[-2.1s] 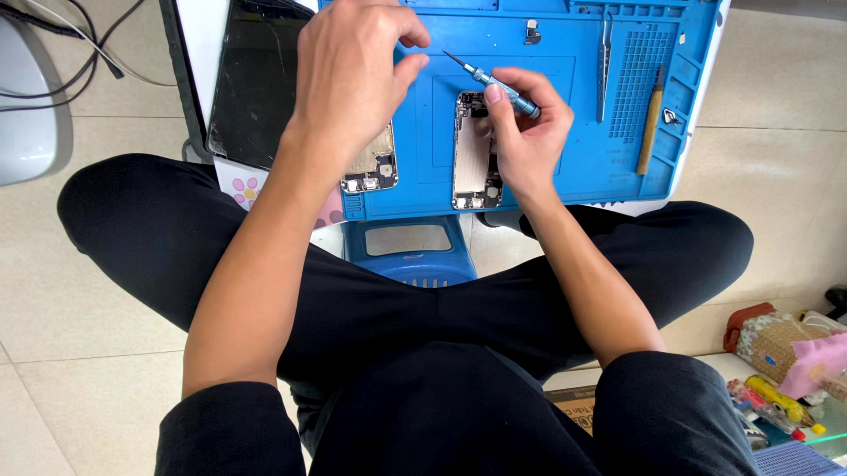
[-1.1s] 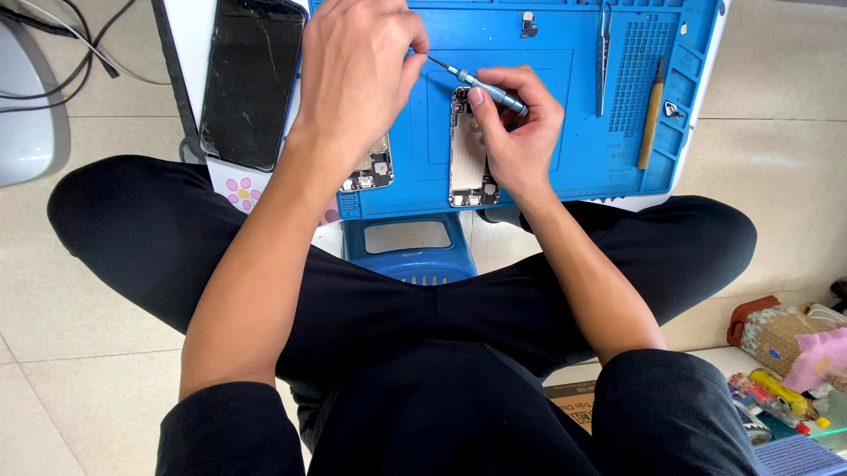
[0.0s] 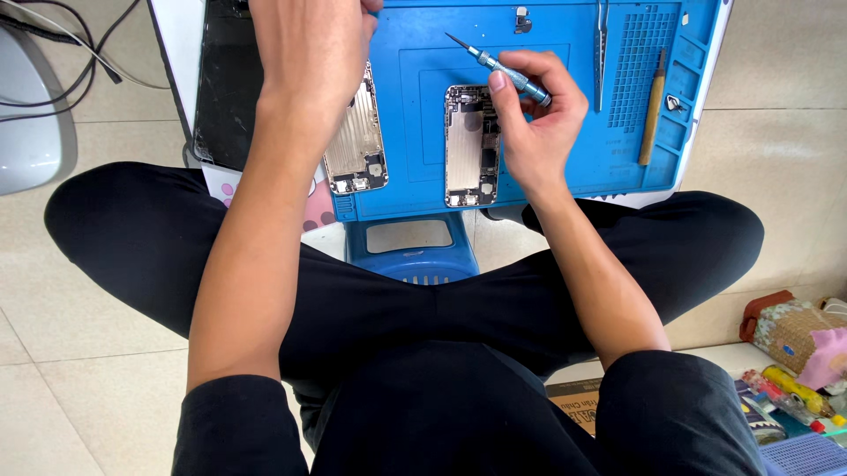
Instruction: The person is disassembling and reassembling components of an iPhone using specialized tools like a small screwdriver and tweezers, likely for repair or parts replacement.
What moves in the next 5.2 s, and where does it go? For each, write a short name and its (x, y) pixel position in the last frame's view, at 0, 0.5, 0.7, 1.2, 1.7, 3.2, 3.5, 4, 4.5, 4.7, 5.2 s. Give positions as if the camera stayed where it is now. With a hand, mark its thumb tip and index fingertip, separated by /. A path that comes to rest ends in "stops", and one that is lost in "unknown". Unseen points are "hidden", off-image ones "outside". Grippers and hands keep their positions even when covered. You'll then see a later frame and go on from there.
left hand: (372, 20)/(379, 17) (359, 41)/(371, 38) (363, 42)/(377, 30) (365, 47)/(378, 30) (366, 37)/(374, 36) (383, 27)/(373, 25) (355, 17)/(368, 22) (346, 0)/(370, 3) (343, 14)/(372, 17) (338, 17)/(371, 25) (321, 4)/(355, 18)

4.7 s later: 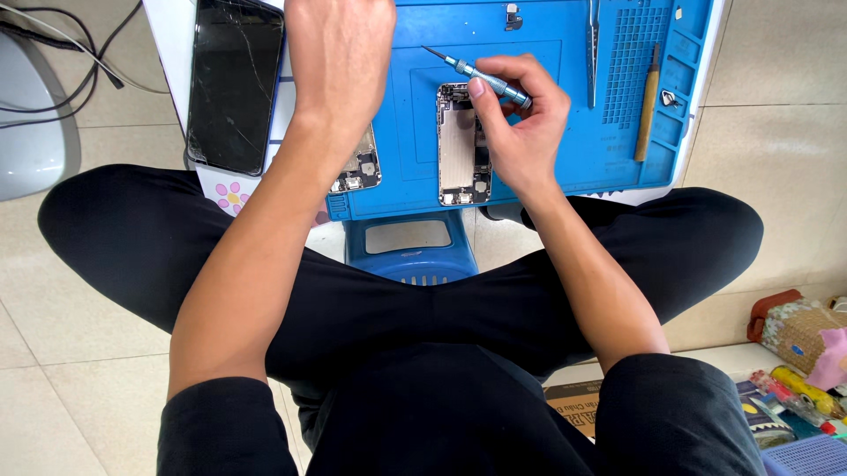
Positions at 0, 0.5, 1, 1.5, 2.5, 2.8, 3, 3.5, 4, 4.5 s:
small blue metal precision screwdriver: (482, 78) (482, 75) (555, 42) (511, 55) (473, 78) (471, 83) (463, 78) stops
left hand: (328, 19)/(360, 27) (310, 6)/(344, 19) (456, 126)/(443, 80) (450, 131)/(436, 91) (448, 116)/(432, 95) (442, 114)/(431, 95) (444, 115)/(435, 94) (433, 106)/(428, 96) (439, 86)/(453, 79) (465, 84)/(444, 71)
right hand: (476, 79)/(478, 69) (478, 76)/(480, 64) (558, 40)/(557, 22) (501, 56)/(542, 10) (469, 78)/(485, 51) (457, 80)/(481, 59) (441, 90)/(479, 47) (455, 73)/(455, 57) (470, 93)/(458, 50) (470, 77)/(458, 51)

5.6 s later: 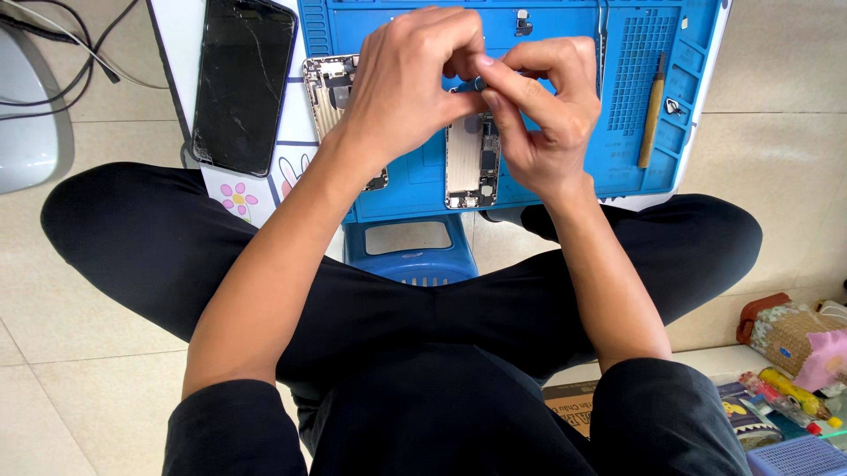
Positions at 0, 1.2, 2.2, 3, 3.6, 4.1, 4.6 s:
left hand: (492, 91)/(462, 70) (465, 93)/(485, 66) (459, 98)/(472, 74) (488, 96)/(472, 64) (469, 94)/(481, 76) (474, 101)/(456, 55) (442, 123)/(429, 85)
right hand: (496, 83)/(481, 60) (498, 76)/(482, 50) (498, 72)/(482, 52) (490, 74)/(476, 57) (489, 71)/(475, 57) (469, 80)/(482, 54) (479, 76)/(480, 55)

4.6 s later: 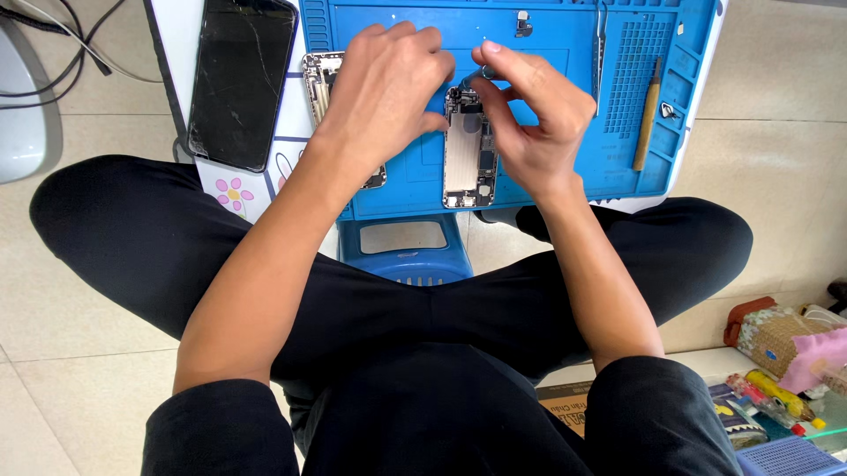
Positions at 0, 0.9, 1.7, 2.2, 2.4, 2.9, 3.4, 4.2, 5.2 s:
small blue metal precision screwdriver: (479, 77) (527, 51) (533, 46) (550, 39) (549, 42) (545, 48) (540, 53) (538, 53) (539, 61)
left hand: (443, 122)/(430, 83) (435, 73)/(430, 58) (457, 61)/(450, 68) (323, 2)/(348, 8) (333, 4)/(353, 26) outside/(361, 8) (366, 38)/(369, 13) (351, 29)/(361, 32) (360, 31)/(375, 35)
right hand: (481, 74)/(484, 52) (542, 48)/(586, 6) (555, 43)/(595, 6) (572, 38)/(616, 1) (570, 42)/(614, 5) (563, 46)/(605, 14) (555, 50)/(598, 16) (553, 49)/(592, 19) (556, 53)/(596, 8)

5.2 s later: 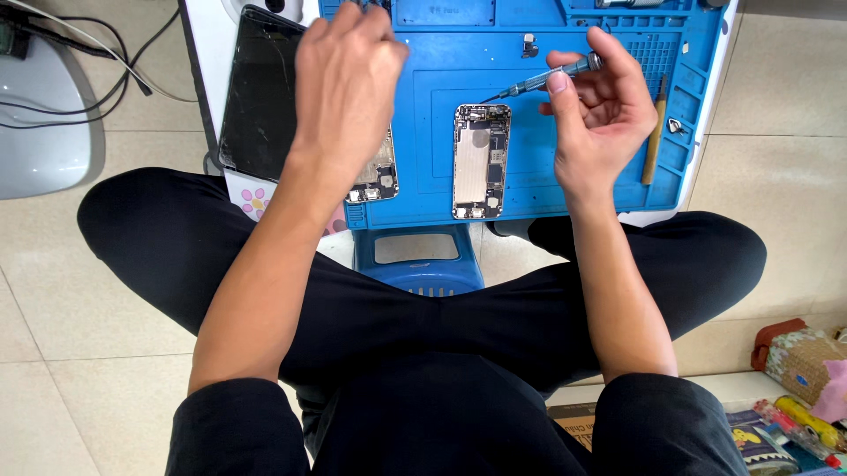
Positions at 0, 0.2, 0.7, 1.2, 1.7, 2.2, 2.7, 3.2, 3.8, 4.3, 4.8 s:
small blue metal precision screwdriver: (541, 81) (539, 75) (504, 82) (491, 95) (485, 100) (480, 105) (481, 102) (477, 102) (475, 109) (485, 110) hidden
left hand: (376, 55)/(391, 58) (455, 119)/(451, 99) (466, 141)/(451, 111) (463, 137)/(456, 110) (461, 135)/(451, 117) (455, 129)/(455, 115) (453, 132)/(450, 120) (460, 135)/(456, 114) (460, 136)/(455, 113) (466, 141)/(455, 113) (458, 151)/(431, 135)
right hand: (558, 73)/(593, 32) (550, 72)/(584, 32) (501, 87)/(523, 54) (486, 101)/(500, 68) (481, 103)/(494, 74) (471, 106)/(491, 79) (479, 98)/(489, 73) (469, 105)/(483, 72) (490, 106)/(480, 97) (500, 93)/(487, 81) (464, 98)/(524, 119)

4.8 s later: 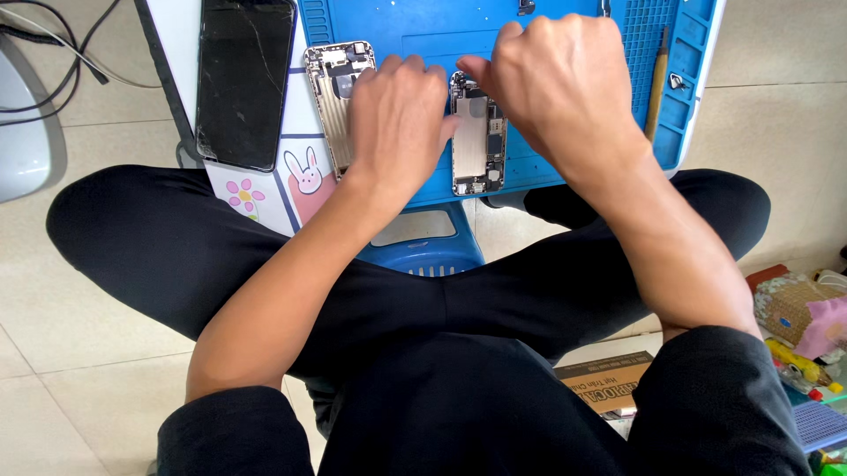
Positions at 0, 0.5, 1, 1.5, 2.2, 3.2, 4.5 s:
small blue metal precision screwdriver: hidden hidden hidden hidden hidden (500, 75) (534, 35)
left hand: (455, 121)/(426, 104) (455, 111)/(428, 100) (466, 155)/(474, 126) (481, 160)/(488, 111) (493, 181)/(478, 127) (493, 177)/(489, 112) (491, 182)/(486, 125)
right hand: (461, 61)/(529, 80) (469, 72)/(511, 60) (463, 65)/(530, 75) (474, 62)/(460, 36) (454, 78)/(470, 45) (480, 60)/(482, 44) (545, 24)/(555, 25)

